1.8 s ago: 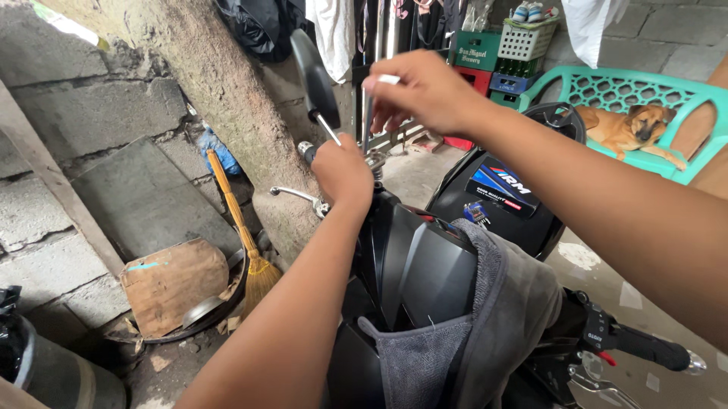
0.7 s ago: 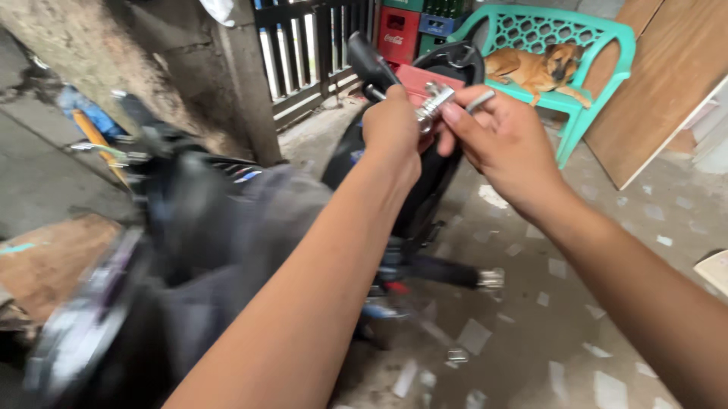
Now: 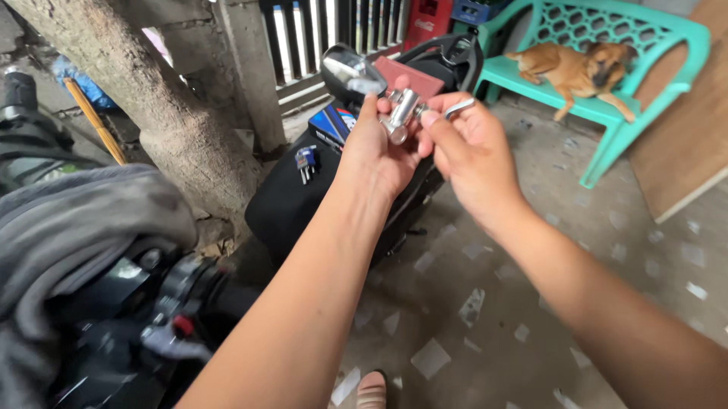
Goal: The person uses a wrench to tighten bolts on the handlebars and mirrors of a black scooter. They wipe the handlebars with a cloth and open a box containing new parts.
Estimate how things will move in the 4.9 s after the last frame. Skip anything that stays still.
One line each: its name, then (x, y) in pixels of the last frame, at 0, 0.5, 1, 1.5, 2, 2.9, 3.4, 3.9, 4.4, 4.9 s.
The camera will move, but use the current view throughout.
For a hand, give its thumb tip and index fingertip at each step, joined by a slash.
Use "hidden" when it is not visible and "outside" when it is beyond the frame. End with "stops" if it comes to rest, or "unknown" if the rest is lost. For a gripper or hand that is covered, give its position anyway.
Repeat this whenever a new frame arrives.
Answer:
black side mirror with chrome stem: (359, 82) (313, 87) (211, 177) (206, 252) (209, 259) (209, 258) (210, 260) (209, 256) (215, 262) (199, 258)
silver hex key wrench: (455, 109) (383, 82) (327, 191) (252, 254) (226, 243) (216, 248) hidden hidden hidden hidden
left hand: (371, 89)/(396, 91) (326, 64)/(342, 74) (266, 170)/(253, 179) (243, 265)/(237, 267) (240, 275)/(235, 272) (235, 281)/(216, 267) (249, 280)/(213, 276) (242, 291)/(219, 271) (238, 286)/(231, 290) (226, 253)/(212, 263)
right hand: (432, 115)/(428, 113) (370, 85)/(365, 92) (306, 178)/(301, 187) (251, 249)/(249, 257) (219, 244)/(224, 245) (221, 247)/(215, 247) (233, 238)/(230, 239) (232, 255)/(230, 258) (222, 252)/(225, 253) (222, 245)/(219, 246)

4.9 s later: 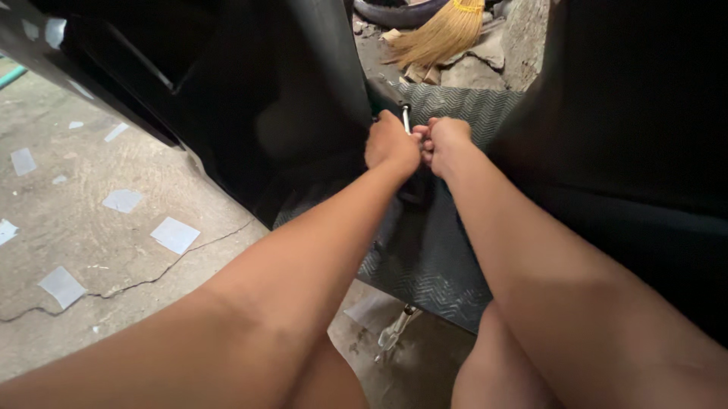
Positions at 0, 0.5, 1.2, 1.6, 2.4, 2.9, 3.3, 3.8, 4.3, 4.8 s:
black side mirror with chrome stem: (395, 105) (405, 99) (379, 113) stops
silver hex key wrench: hidden (422, 147) (360, 216) (680, 192) outside outside outside hidden hidden hidden
left hand: (415, 134)/(388, 123) (387, 144)/(378, 134) (357, 145)/(358, 137) (509, 120)/(508, 107) outside outside outside unknown
right hand: (435, 125)/(430, 121) (426, 120)/(410, 120) (362, 153)/(357, 167) (680, 92)/(609, 113) outside outside outside unknown

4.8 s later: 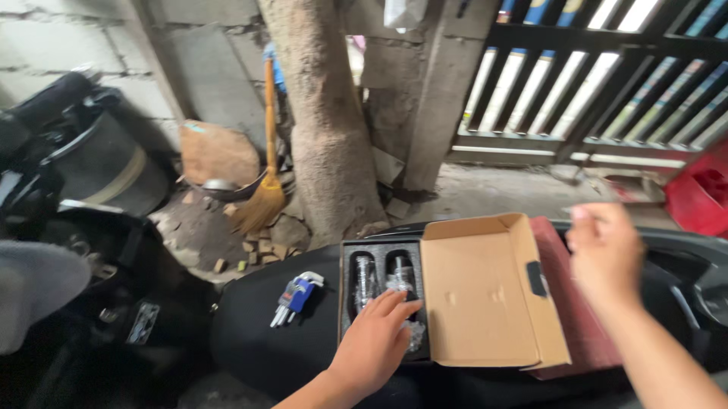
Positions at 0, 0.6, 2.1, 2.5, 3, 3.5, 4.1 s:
silver hex key wrench: (571, 211) (598, 296) hidden hidden hidden hidden hidden
blue and black cardboard parts box: (427, 299) (423, 291) (421, 313) (404, 310) (404, 310) hidden hidden
gray cloth towel: (36, 286) (36, 286) (36, 286) (36, 286) outside outside outside
left hand: (407, 334)/(419, 302) (543, 344)/(569, 296) (342, 363)/(338, 336) (303, 324)/(271, 298) (100, 247)/(89, 218) outside outside
right hand: (575, 221)/(574, 223) (586, 271)/(595, 269) (395, 360)/(391, 334) (382, 343)/(377, 322) (289, 288)/(285, 280) outside outside

